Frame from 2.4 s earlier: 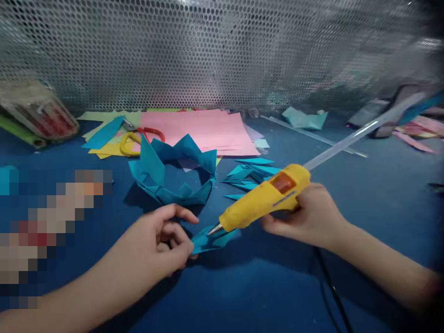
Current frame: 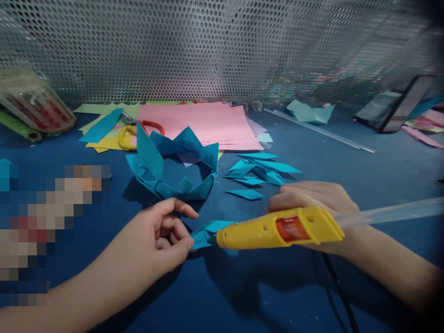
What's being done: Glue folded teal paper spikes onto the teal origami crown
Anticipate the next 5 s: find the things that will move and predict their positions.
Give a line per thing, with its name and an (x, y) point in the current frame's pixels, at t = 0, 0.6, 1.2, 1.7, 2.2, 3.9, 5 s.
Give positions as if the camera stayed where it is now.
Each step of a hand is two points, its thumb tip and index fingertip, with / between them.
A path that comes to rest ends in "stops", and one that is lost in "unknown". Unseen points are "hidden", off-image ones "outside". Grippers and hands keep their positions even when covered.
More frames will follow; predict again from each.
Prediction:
yellow hot glue gun: (279, 229) (282, 224) (285, 240) (281, 233) (277, 218) (264, 232) (248, 220)
folded teal paper spike: (207, 235) (206, 237) (206, 237) (207, 237) (209, 235) (217, 258) (222, 247)
left hand: (198, 242)/(193, 222) (199, 244)/(194, 223) (197, 243)/(194, 224) (196, 243)/(195, 224) (198, 245)/(193, 226) (197, 253)/(190, 253) (202, 252)/(208, 249)
right hand: (278, 227)/(272, 216) (276, 221)/(272, 211) (284, 212)/(270, 216) (278, 210)/(271, 208) (277, 204)/(273, 201) (264, 228)/(290, 255) (231, 250)/(221, 227)

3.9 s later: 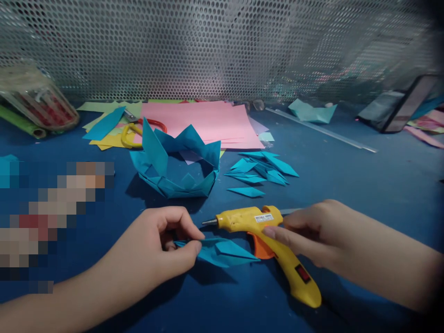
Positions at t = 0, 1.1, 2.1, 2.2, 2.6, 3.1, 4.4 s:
yellow hot glue gun: (265, 228) (250, 214) stops
folded teal paper spike: (219, 252) (224, 241) (231, 269) (231, 269) (225, 284) (233, 264) (234, 259)
left hand: (199, 247)/(192, 247) (205, 245)/(210, 243) (230, 280)/(214, 271) (231, 291)/(212, 274) (213, 286)/(208, 278) (214, 273)/(218, 273) (221, 269)/(218, 292)
right hand: (265, 224)/(290, 251) (233, 244)/(224, 221) (244, 268)/(241, 284) (245, 268)/(243, 284) (233, 291)/(241, 304) (239, 266)/(228, 261) (232, 262)/(221, 271)

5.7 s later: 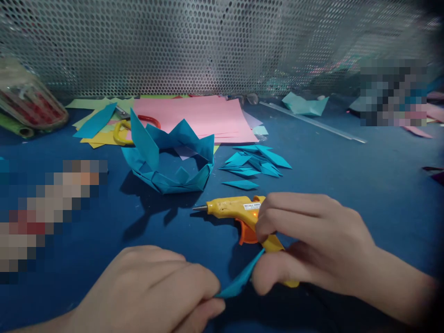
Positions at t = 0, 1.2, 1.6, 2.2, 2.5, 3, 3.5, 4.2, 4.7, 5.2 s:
yellow hot glue gun: (250, 214) (276, 167) (277, 176) (271, 184) (267, 187) (266, 189) (265, 191) (265, 190) (264, 194) (271, 192)
folded teal paper spike: (239, 280) (149, 203) (168, 214) (171, 210) (170, 211) (169, 210) (169, 209) (167, 206) (170, 205) (179, 207)
right hand: (252, 292)/(264, 246) (284, 191)/(285, 192) (271, 195)/(268, 194) (260, 196)/(263, 191) (253, 199)/(257, 196) (251, 201)/(253, 197) (251, 200)/(257, 200) (252, 200)/(260, 199) (252, 200)/(256, 200) (258, 203)/(267, 205)

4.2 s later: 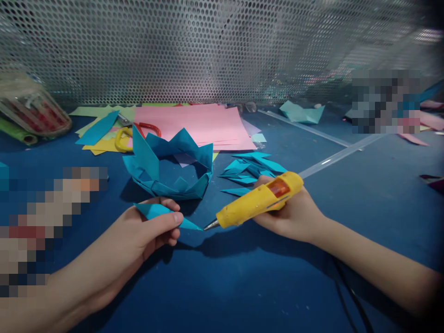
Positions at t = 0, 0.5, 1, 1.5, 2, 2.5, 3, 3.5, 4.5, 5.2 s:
yellow hot glue gun: (264, 199) (262, 203) (270, 201) (262, 201) (258, 203) (257, 203) (258, 203) (271, 209) (287, 232) (268, 200)
folded teal paper spike: (166, 215) (169, 214) (178, 216) (181, 219) (182, 221) (182, 219) (180, 218) (179, 219) (179, 220) (181, 222)
left hand: (187, 212)/(179, 212) (193, 216)/(179, 215) (194, 218)/(184, 220) (193, 217)/(186, 214) (195, 221)/(187, 217) (194, 219)/(187, 222) (192, 218)/(185, 220) (192, 218)/(183, 222) (192, 219)/(182, 221) (193, 226)/(183, 227)
right hand: (251, 208)/(258, 208) (251, 209)/(255, 209) (257, 212)/(266, 214) (256, 214)/(262, 214) (254, 217)/(261, 219) (255, 216)/(258, 219) (252, 216)/(261, 219) (251, 213)/(262, 212) (251, 209)/(277, 220) (256, 212)/(262, 213)

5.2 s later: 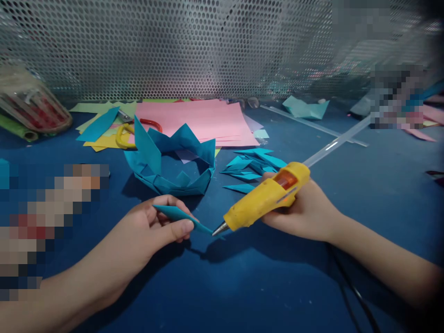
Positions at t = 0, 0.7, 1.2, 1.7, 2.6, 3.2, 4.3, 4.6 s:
yellow hot glue gun: (272, 195) (314, 125) (304, 151) (317, 145) stops
folded teal paper spike: (183, 217) (186, 216) (186, 217) (196, 258) (198, 200) (211, 144) (212, 145) (214, 147)
left hand: (196, 221)/(186, 222) (197, 212)/(187, 213) (201, 217)/(198, 221) (177, 247)/(207, 241) (181, 226)/(175, 241) (199, 244)/(212, 233) (196, 238)/(209, 216) (197, 238)/(209, 215)
right hand: (259, 207)/(266, 209) (286, 148)/(297, 151) (309, 144)/(320, 155) (265, 151)/(264, 170) (205, 202)/(212, 206) (216, 142)/(226, 148) (216, 146)/(222, 154) (216, 148)/(222, 158)

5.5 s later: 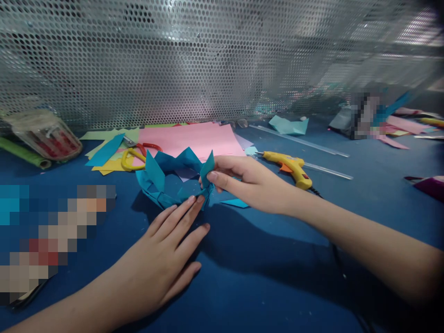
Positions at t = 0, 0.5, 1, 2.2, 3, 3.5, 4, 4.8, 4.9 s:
left hand: (198, 253)/(209, 229) (197, 251)/(209, 230) (199, 253)/(209, 231) (196, 252)/(209, 231) (196, 253)/(209, 232) (196, 253)/(208, 232) (196, 253)/(209, 232) (188, 246)/(203, 217) (188, 244)/(202, 215)
right hand: (207, 176)/(216, 187) (208, 193)/(206, 186) (214, 194)/(210, 191) (213, 194)/(209, 193) (213, 194)/(212, 190) (211, 195)/(208, 190) (210, 195)/(208, 192) (213, 178)/(215, 183) (212, 175)/(216, 181)

